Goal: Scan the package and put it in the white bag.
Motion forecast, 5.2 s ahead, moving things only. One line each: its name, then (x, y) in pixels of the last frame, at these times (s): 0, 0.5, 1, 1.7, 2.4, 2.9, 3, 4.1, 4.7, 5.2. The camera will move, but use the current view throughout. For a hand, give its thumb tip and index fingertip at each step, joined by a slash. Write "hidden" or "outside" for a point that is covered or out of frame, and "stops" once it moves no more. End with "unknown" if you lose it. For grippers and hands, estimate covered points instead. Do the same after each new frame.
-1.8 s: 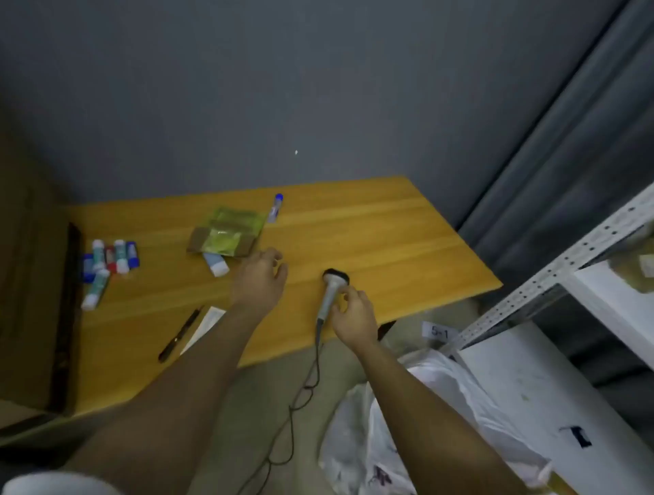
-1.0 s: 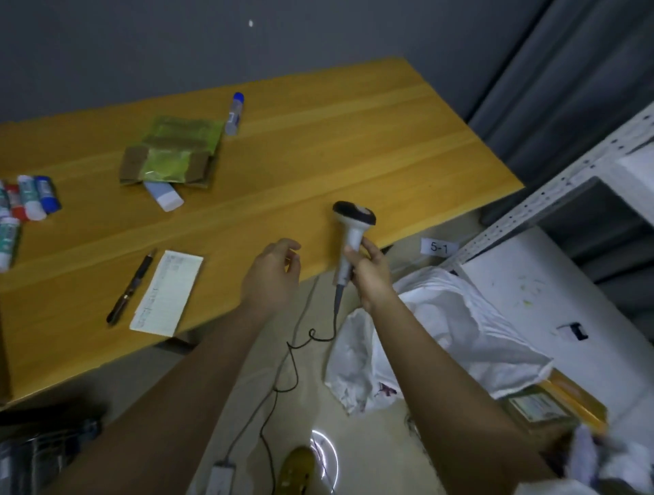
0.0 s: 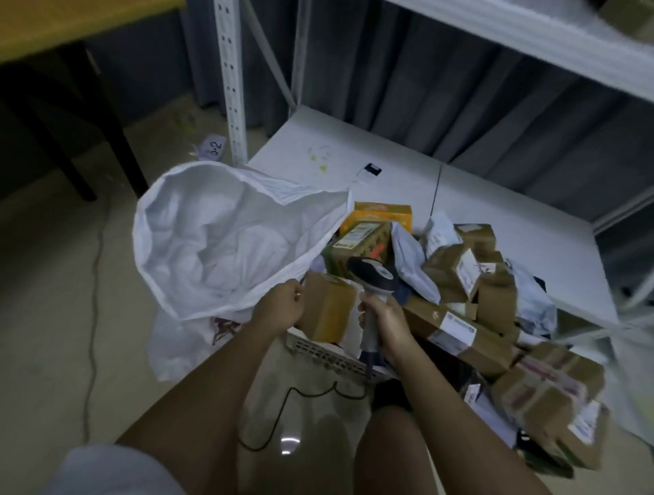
barcode scanner: (372, 294) (391, 315) (398, 298) (392, 303) (343, 281) (316, 315) (323, 318) (374, 306) (418, 336) (406, 332)
small box with yellow tape: (327, 308) (327, 308) (330, 310) (326, 278) (282, 261) (253, 261) (253, 262) (215, 276) (237, 282) (237, 282)
white mailer with blue lettering: (354, 329) (354, 329) (354, 329) (354, 329) (354, 329) (354, 329) (354, 329) (354, 329) (349, 315) (330, 298)
left hand: (298, 296)/(300, 298) (316, 324)/(316, 316) (342, 301)/(342, 278) (307, 285)/(299, 269) (240, 277)/(235, 266) (227, 270)/(204, 250) (229, 270)/(208, 251) (262, 262)/(249, 255) (380, 338)/(349, 311) (316, 285)/(319, 280)
right hand: (360, 296)/(362, 291) (376, 312)/(381, 305) (385, 297)/(388, 294) (376, 294)/(382, 289) (316, 291)/(339, 269) (297, 347)/(308, 309) (306, 348)/(315, 314) (355, 310)/(362, 309) (399, 336)/(405, 340) (390, 335)/(394, 334)

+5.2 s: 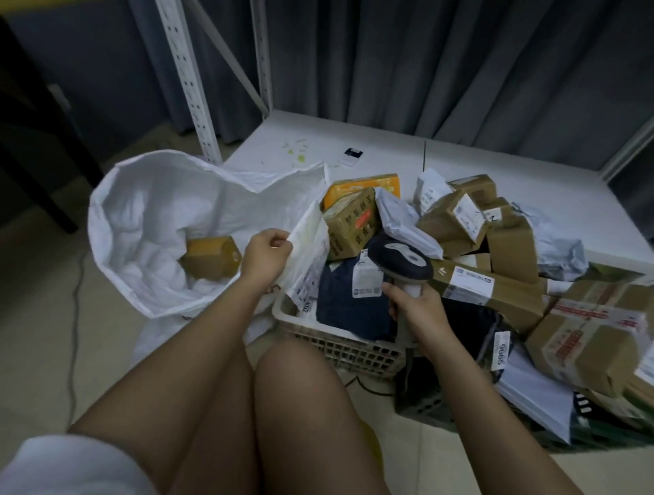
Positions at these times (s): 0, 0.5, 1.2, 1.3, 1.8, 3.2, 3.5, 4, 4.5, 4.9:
barcode scanner: (403, 276) (354, 252) (357, 205) (370, 200) (351, 218) (329, 247) (378, 259) (415, 255) (409, 251) (408, 255)
white mailer with blue lettering: (306, 255) (254, 228) (279, 245) (283, 229) (255, 223) (216, 253) (231, 259) stops
left hand: (287, 243)/(290, 238) (179, 218)/(194, 208) (200, 201)/(194, 185) (205, 221)/(204, 218) (195, 237)/(204, 232) (182, 242)/(164, 220) (252, 251)/(253, 239) (348, 231)/(325, 211) (358, 225)/(328, 222) (358, 239)/(326, 237)
right hand: (383, 284)/(389, 283) (336, 272)/(346, 261) (316, 228)/(334, 220) (326, 218)/(343, 214) (325, 248)/(340, 225) (314, 271)/(322, 260) (357, 281)/(367, 276) (392, 260)/(399, 256) (387, 256)/(392, 260) (385, 259)/(391, 264)

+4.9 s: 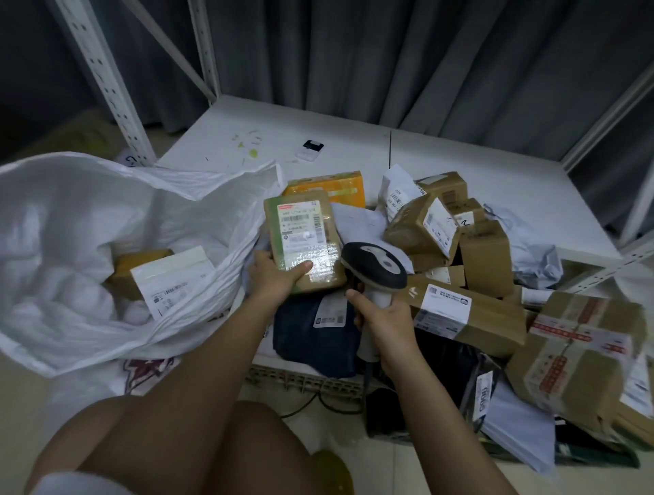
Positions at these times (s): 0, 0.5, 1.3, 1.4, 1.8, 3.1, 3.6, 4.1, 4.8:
barcode scanner: (375, 284) (371, 293) (363, 290) (358, 288) (321, 277) (271, 279) (387, 289) (410, 301) (388, 295)
cardboard box with green edge: (305, 241) (309, 260) (322, 246) (312, 247) (247, 231) (112, 221) (199, 232) stops
dark blue mailer: (317, 329) (317, 329) (317, 329) (317, 329) (317, 329) (317, 329) (317, 329) (318, 305) (290, 283)
left hand: (316, 260)/(280, 256) (313, 288)/(282, 256) (310, 258)/(280, 241) (304, 258)/(271, 237) (227, 261)/(193, 239) (82, 256)/(42, 244) (259, 272)/(250, 258) (370, 330)/(320, 301) (281, 278)/(269, 294)
right hand: (348, 290)/(356, 295) (344, 299)/(349, 308) (339, 297)/(348, 302) (338, 294)/(346, 302) (297, 282)/(304, 293) (237, 279)/(252, 302) (358, 288)/(369, 310) (383, 303)/(390, 315) (346, 309)/(359, 311)

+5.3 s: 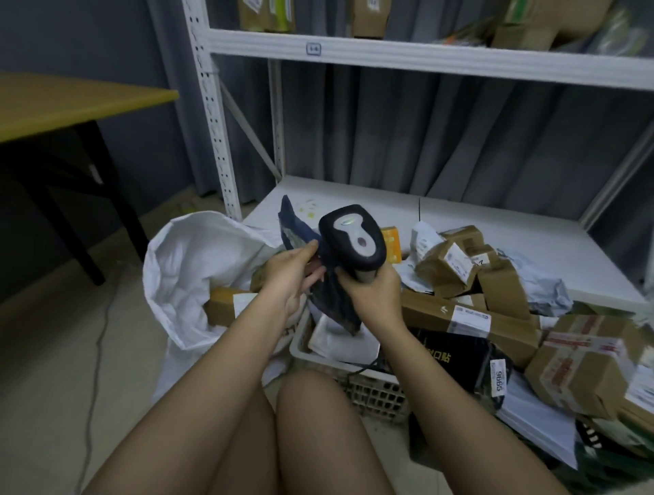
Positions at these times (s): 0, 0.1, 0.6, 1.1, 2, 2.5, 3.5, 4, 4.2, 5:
barcode scanner: (356, 248) (373, 232) (405, 225) (340, 258) (360, 254) (384, 281) (419, 299) (400, 262) (394, 252) (373, 272)
dark blue mailer: (319, 267) (321, 277) (315, 288) (279, 276) (248, 260) (230, 299) stops
grey mailer labelled 010: (399, 258) (399, 258) (399, 258) (399, 258) (399, 258) (399, 258) (365, 272) (348, 248) (337, 245) (277, 225)
left hand: (316, 245)/(317, 247) (309, 245)/(309, 246) (262, 273)/(258, 270) (245, 254)/(251, 257) (206, 240)/(212, 246) (267, 277)/(265, 261) (350, 293)/(349, 299) (313, 268)/(311, 272) (308, 262)/(308, 268) (277, 270)/(259, 254)
right hand: (338, 267)/(353, 250) (352, 254)/(363, 244) (378, 239)/(392, 237) (331, 286)/(338, 265) (343, 280)/(358, 262) (367, 298)/(378, 287) (401, 304)/(408, 309) (370, 269)/(383, 268) (358, 263)/(380, 260) (345, 294)/(362, 294)

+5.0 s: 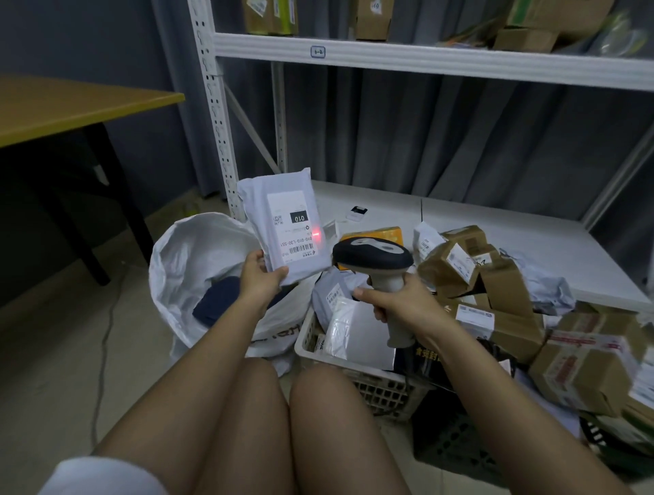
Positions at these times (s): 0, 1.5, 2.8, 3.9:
barcode scanner: (380, 270) (386, 284) (407, 274) (363, 268)
grey mailer labelled 010: (285, 226) (247, 313) stops
white bubble mailer: (359, 335) (359, 335) (342, 283) (271, 247)
left hand: (284, 270)/(267, 254) (305, 284)/(308, 275) (326, 257)/(331, 257) (243, 261)/(238, 252)
right hand: (353, 292)/(370, 293) (373, 275)/(370, 277) (383, 283)/(393, 276) (339, 278)/(351, 277)

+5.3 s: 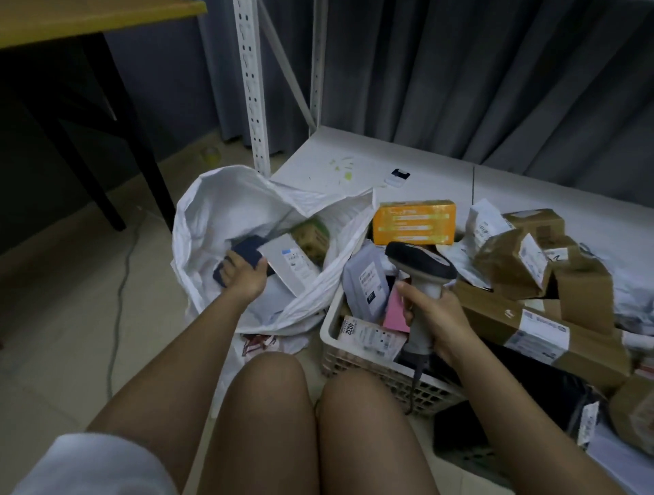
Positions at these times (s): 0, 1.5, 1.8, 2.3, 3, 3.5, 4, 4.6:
barcode scanner: (422, 283) (455, 283) (427, 268) (419, 289) (430, 283) (416, 288) (436, 306) (472, 309)
grey mailer labelled 201: (366, 284) (359, 255) (337, 255) (328, 252) (286, 232) (272, 250) (283, 275) (283, 275)
left hand: (261, 254)/(225, 251) (334, 237)/(329, 227) (307, 241)/(303, 230) (297, 238)/(293, 226) (251, 233)/(241, 223) (250, 267)/(245, 257) (347, 284)/(352, 271) (402, 310)/(392, 308)
right hand: (396, 285)/(405, 295) (432, 293)/(445, 301) (409, 288)/(419, 278) (406, 320)/(420, 305) (406, 302)/(417, 305) (395, 297)/(407, 306) (420, 313)/(428, 322) (449, 313)/(455, 317)

